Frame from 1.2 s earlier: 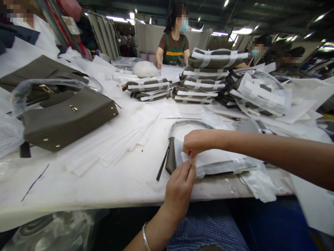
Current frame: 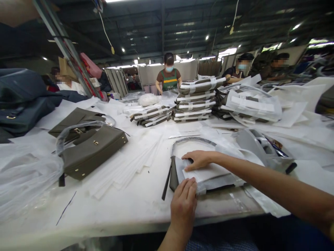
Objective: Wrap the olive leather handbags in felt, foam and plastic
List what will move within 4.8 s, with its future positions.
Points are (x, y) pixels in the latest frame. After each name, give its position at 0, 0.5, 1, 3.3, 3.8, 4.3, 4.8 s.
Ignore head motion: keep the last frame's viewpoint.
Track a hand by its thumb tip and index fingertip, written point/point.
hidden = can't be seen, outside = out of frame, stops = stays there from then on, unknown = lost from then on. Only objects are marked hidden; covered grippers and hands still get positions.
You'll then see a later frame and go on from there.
olive handbag wrapped in foam and plastic: (206, 173) (206, 174) (201, 176) (189, 171) stops
small hang tag with string: hidden hidden hidden (288, 137) (246, 131) hidden hidden
right hand: (185, 168)/(182, 159) (184, 162)/(182, 159) (228, 164)/(230, 151) (294, 113)/(290, 119) (255, 103)/(249, 108) (238, 112)/(227, 103) (264, 110)/(252, 116)

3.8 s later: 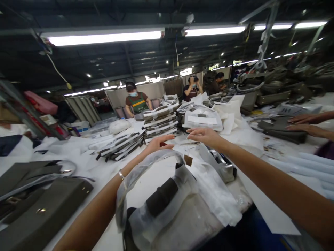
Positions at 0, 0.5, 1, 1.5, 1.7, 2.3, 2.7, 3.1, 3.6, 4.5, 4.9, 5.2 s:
small hang tag with string: (188, 160) hidden hidden hidden hidden (127, 248) outside outside (118, 250) (121, 244) (104, 240) outside
left hand: (175, 145)/(174, 138) (176, 136)/(177, 141) (160, 155)/(162, 156) (159, 185)/(165, 172) (149, 184)/(153, 178) (93, 224)/(98, 212) (104, 233)/(103, 216) (104, 236)/(103, 219) outside/(103, 220) outside/(101, 223) outside/(98, 227) outside/(102, 231)
right hand: (188, 137)/(187, 139) (177, 147)/(173, 136) (188, 148)/(187, 150) (156, 179)/(155, 185) (154, 188)/(152, 182) (139, 242)/(127, 235) (147, 235)/(125, 245) (134, 242)/(117, 249) (124, 233)/(111, 236) (128, 231)/(115, 240) (111, 241)/(113, 237) (114, 243)/(108, 242)

